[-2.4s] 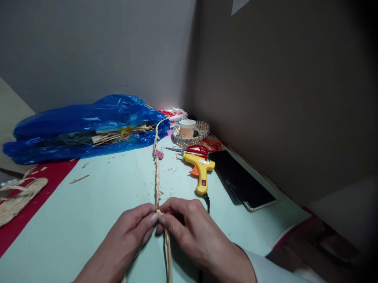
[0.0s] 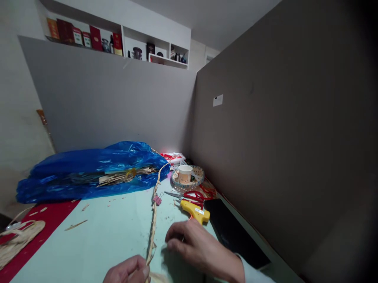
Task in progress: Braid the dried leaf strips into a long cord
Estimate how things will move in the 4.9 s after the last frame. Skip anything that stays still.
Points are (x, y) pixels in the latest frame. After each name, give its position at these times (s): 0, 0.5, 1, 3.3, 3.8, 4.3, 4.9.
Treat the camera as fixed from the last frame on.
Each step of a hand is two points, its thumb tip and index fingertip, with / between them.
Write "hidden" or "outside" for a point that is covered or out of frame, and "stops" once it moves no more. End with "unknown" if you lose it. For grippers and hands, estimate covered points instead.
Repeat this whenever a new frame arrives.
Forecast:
braided leaf cord: hidden (148, 210) (141, 202) (155, 175) (149, 168) (149, 178) (165, 180)
pink binder clip: (157, 200) (154, 197) (154, 196) (173, 179) hidden hidden (157, 184)
right hand: (172, 243)/(166, 246) (151, 201)/(153, 194) (151, 195)/(151, 190) (177, 180)/(177, 181) unknown

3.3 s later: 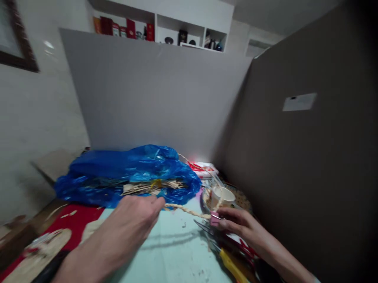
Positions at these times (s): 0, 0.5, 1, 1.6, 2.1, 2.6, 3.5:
braided leaf cord: (192, 212) (187, 207) (183, 212) (201, 212) (195, 212) (196, 212) (197, 198)
pink binder clip: (215, 219) hidden hidden (196, 227) (196, 234) (193, 239) (181, 221)
left hand: (159, 210)/(156, 223) (141, 202)/(151, 209) (163, 214)/(161, 223) (176, 223)/(171, 235) (178, 228)/(168, 236) (180, 243)/(173, 252) (179, 231)/(169, 240)

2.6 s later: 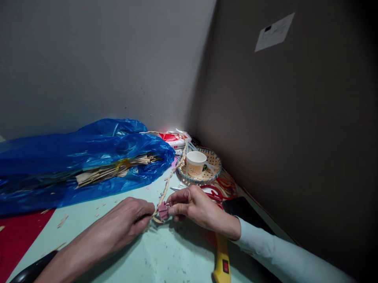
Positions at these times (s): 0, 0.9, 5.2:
braided leaf cord: (167, 183) (168, 169) hidden
pink binder clip: (164, 211) (151, 197) (160, 201)
left hand: (152, 218)/(144, 230) (151, 206)/(141, 219) unknown
right hand: (169, 212)/(165, 216) (151, 193)/(153, 197) (186, 163)/(183, 167)

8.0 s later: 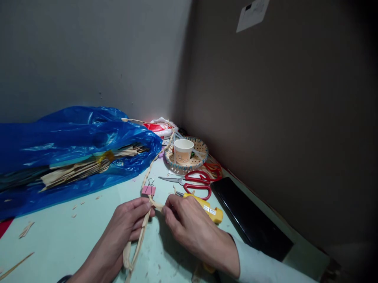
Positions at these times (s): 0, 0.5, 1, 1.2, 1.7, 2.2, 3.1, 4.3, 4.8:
left hand: (159, 204)/(155, 210) (160, 202)/(156, 208) (161, 207)/(160, 210) (159, 206)/(158, 213) (160, 203)/(155, 224) (158, 206)/(153, 221) (153, 207)/(147, 203) (151, 226)/(153, 235) (151, 218)/(148, 235)
right hand: (166, 207)/(171, 220) (158, 207)/(159, 214) (164, 207)/(165, 216) (164, 208)/(165, 214) (157, 215)/(157, 220) (156, 217)/(155, 221) (152, 213)/(151, 218) (152, 208)/(151, 220) (150, 209)/(151, 216)

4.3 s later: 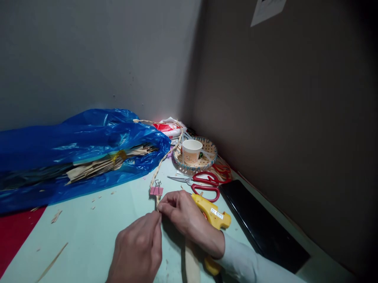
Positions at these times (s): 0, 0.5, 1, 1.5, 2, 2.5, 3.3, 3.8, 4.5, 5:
left hand: (160, 223)/(161, 231) (160, 215)/(157, 231) (162, 208)/(159, 219) (161, 207)/(154, 222) (163, 209)/(153, 224) (163, 208)/(155, 222) (161, 215)/(152, 232) (159, 225)/(162, 234) (166, 209)/(164, 217) (160, 215)/(157, 228)
right hand: (160, 206)/(160, 218) (159, 207)/(160, 214) (162, 206)/(158, 219) (166, 210)/(163, 223) (165, 216)/(165, 224) (163, 226)/(159, 226) (165, 211)/(168, 225) (164, 213)/(175, 227) (159, 215)/(160, 231) (166, 216)/(165, 233)

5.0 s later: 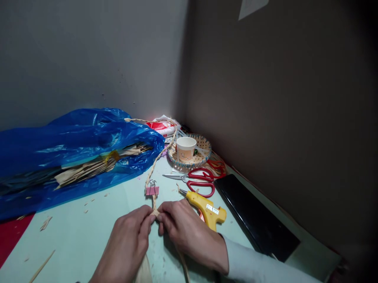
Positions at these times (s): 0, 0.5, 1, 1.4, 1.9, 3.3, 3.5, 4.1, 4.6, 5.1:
left hand: (156, 213)/(154, 227) (158, 210)/(150, 225) (160, 212)/(151, 228) (161, 214)/(156, 228) (157, 213)/(155, 231) (166, 218)/(159, 220) (167, 219)/(158, 218) (162, 217)/(150, 234) (161, 221)/(154, 233) (161, 222)/(157, 231)
right hand: (162, 214)/(162, 232) (170, 221)/(166, 232) (165, 244)/(158, 234) (158, 218)/(160, 226) (157, 212)/(162, 228) (156, 218)/(154, 237) (161, 219)/(155, 233) (161, 229)/(162, 236) (153, 245)/(151, 242) (153, 221)/(155, 235)

